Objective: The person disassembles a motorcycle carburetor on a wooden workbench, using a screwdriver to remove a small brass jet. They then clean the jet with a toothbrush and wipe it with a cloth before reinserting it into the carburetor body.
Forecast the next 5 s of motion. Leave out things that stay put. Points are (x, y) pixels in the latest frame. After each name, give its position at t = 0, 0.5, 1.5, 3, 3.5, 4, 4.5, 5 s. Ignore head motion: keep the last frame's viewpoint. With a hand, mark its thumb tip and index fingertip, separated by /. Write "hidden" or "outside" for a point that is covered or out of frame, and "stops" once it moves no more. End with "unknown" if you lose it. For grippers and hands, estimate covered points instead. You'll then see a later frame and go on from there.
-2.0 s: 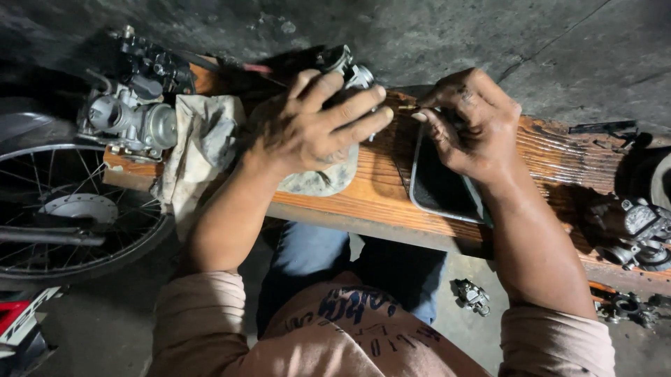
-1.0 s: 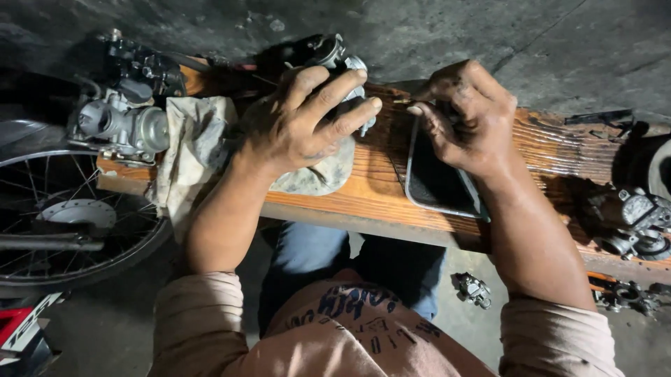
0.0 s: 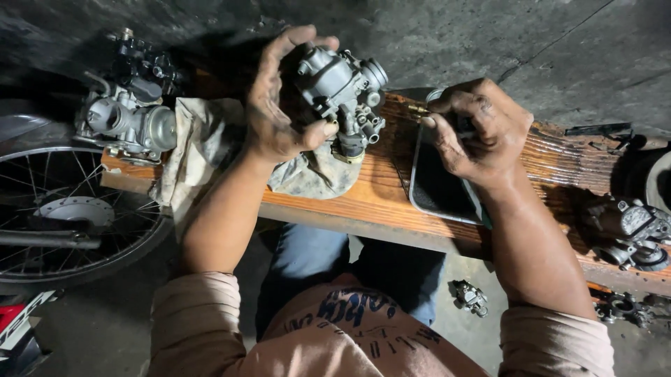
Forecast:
silver carburetor body: (341, 96) (347, 99) (363, 62) (378, 55) (384, 56) stops
small brass jet: (416, 109) (408, 127) (402, 102) (416, 75) stops
clear-handled screwdriver: hidden hidden (449, 162) (440, 152) stops
left hand: (321, 135)/(307, 36) (354, 139)/(333, 69) (377, 116)/(361, 40) (373, 100)/(365, 63) (382, 103)/(371, 70) (383, 98)/(375, 70) (384, 105)/(375, 70) (383, 102)/(379, 75)
right hand: (431, 112)/(441, 108) (429, 135)/(424, 129) (427, 92)/(412, 90) (431, 82)/(430, 72) (430, 75)/(430, 71) (432, 74)/(433, 76) stops

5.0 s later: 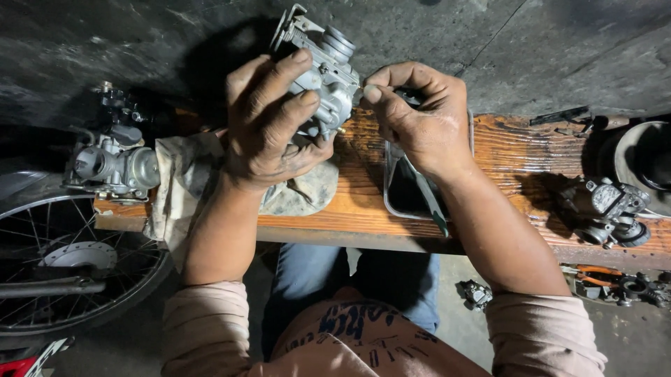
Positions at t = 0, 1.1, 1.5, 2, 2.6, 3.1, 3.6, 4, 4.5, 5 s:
silver carburetor body: (321, 79) (325, 77) (321, 73) (301, 84) (302, 116) (309, 123) (300, 126) (296, 129) (316, 147) (316, 147)
left hand: (330, 119)/(311, 97) (325, 116)/(322, 108) (335, 141)/(315, 106) (321, 119)/(275, 70) (295, 137)/(293, 54) (308, 142)/(311, 70) (289, 148)/(294, 75) (293, 140)/(288, 75) (363, 162)/(374, 78) (341, 155)/(348, 81)
right hand: (369, 90)/(372, 94) (368, 94)/(367, 92) (367, 94)/(368, 91) (371, 92)/(374, 88) (373, 96)/(374, 91) (371, 100)/(370, 96) (368, 99)/(369, 96) (367, 104)/(366, 99) (372, 96)/(378, 98) (379, 91)/(381, 92)

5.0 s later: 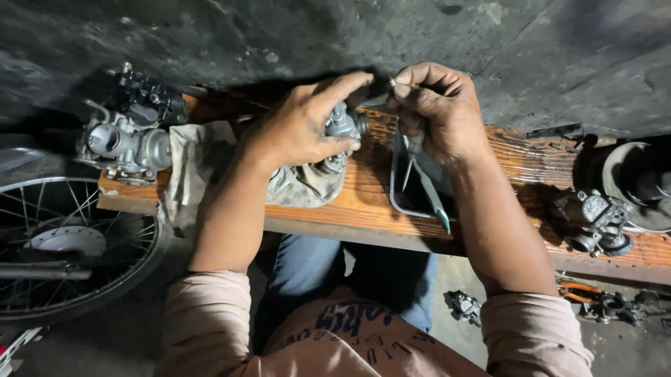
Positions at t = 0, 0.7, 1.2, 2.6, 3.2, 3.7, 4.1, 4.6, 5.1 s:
small brass jet: (393, 82) (390, 87) (411, 93) (465, 109) (432, 115) (436, 128) (419, 134) (406, 127) (404, 125)
clear-handled screwdriver: (413, 148) (411, 151) (431, 159) (461, 165) (448, 172) (490, 131) (503, 89) (442, 97) (427, 108)
left hand: (355, 147)/(370, 75) (356, 136)/(365, 86) (412, 109)/(415, 78) (419, 121)/(431, 130) (418, 103)/(427, 113) (421, 123)/(429, 128) (407, 121)/(412, 133) (392, 115)/(395, 128) (390, 114)/(395, 128)
right hand: (399, 86)/(400, 87) (396, 93)/(397, 91) (423, 101)/(423, 94) (484, 100)/(478, 103) (441, 119)/(445, 122) (538, 114)/(542, 89) (567, 59)/(568, 49) (470, 90)/(476, 90) (447, 116)/(443, 95)

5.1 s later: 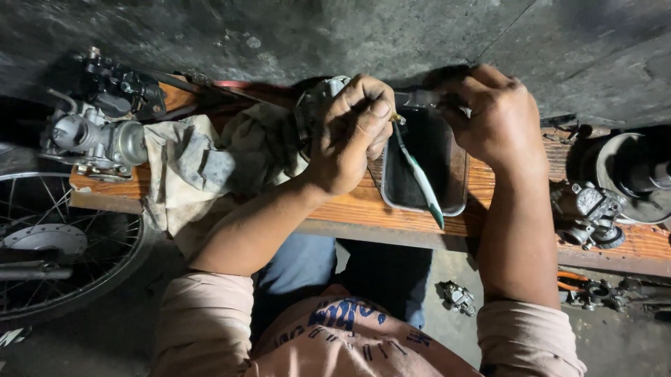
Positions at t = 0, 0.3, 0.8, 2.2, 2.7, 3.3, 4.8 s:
small brass jet: (398, 118) (398, 118) (400, 120) (430, 115) (432, 123) (434, 127) (422, 114)
left hand: (383, 107)/(388, 122) (384, 106)/(387, 121) (385, 108)/(391, 121) (421, 123)/(424, 116) (424, 131)/(428, 135) (423, 130)/(429, 135) (420, 128)/(418, 116)
right hand: (443, 108)/(439, 85) (459, 114)/(453, 94) (454, 119)/(451, 97) (433, 116)/(442, 115) (435, 127)/(441, 134) (435, 110)/(433, 125) (415, 128)/(421, 130)

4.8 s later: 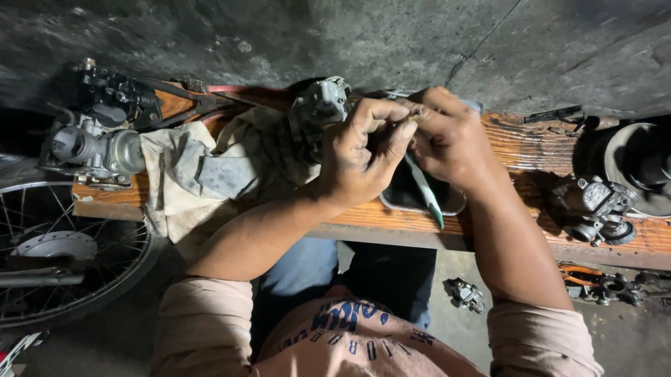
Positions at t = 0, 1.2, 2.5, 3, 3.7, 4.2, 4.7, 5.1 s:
left hand: (410, 129)/(406, 117) (408, 124)/(410, 117) (404, 123)/(403, 118) (407, 124)/(408, 120) (409, 120)/(410, 114) (395, 111)/(404, 107) (408, 121)/(417, 121) (408, 118)/(416, 121)
right hand: (409, 127)/(414, 130) (442, 91)/(427, 106) (421, 110)/(422, 113) (431, 106)/(429, 115) (450, 110)/(435, 115) (423, 120)/(418, 142) (429, 110)/(424, 118) (439, 95)/(427, 110)

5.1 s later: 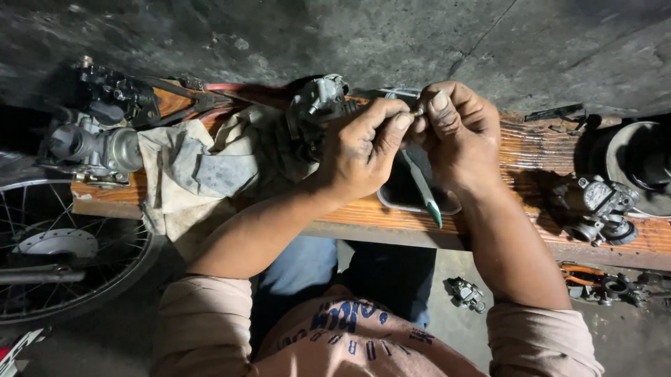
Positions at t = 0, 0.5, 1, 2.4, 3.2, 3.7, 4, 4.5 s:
small brass jet: (416, 112) (413, 118) (419, 112) (405, 106) (397, 106) (401, 106) (403, 109) (404, 112)
green and white toothbrush: (420, 181) (420, 181) (420, 181) (420, 168) (450, 137) (466, 119) (472, 102) (480, 103)
left hand: (403, 116)/(411, 119) (403, 121)/(412, 122) (406, 118)/(412, 116) (407, 121)/(400, 106) (394, 113)/(397, 101) (401, 116)/(397, 107) (399, 117)/(398, 109) (400, 122)/(399, 112)
right hand: (435, 93)/(423, 108) (418, 98)/(415, 115) (444, 80)/(428, 108) (424, 193)/(424, 161) (466, 144)/(452, 125) (494, 133)/(484, 120) (494, 117)/(498, 114) (496, 112)/(495, 101)

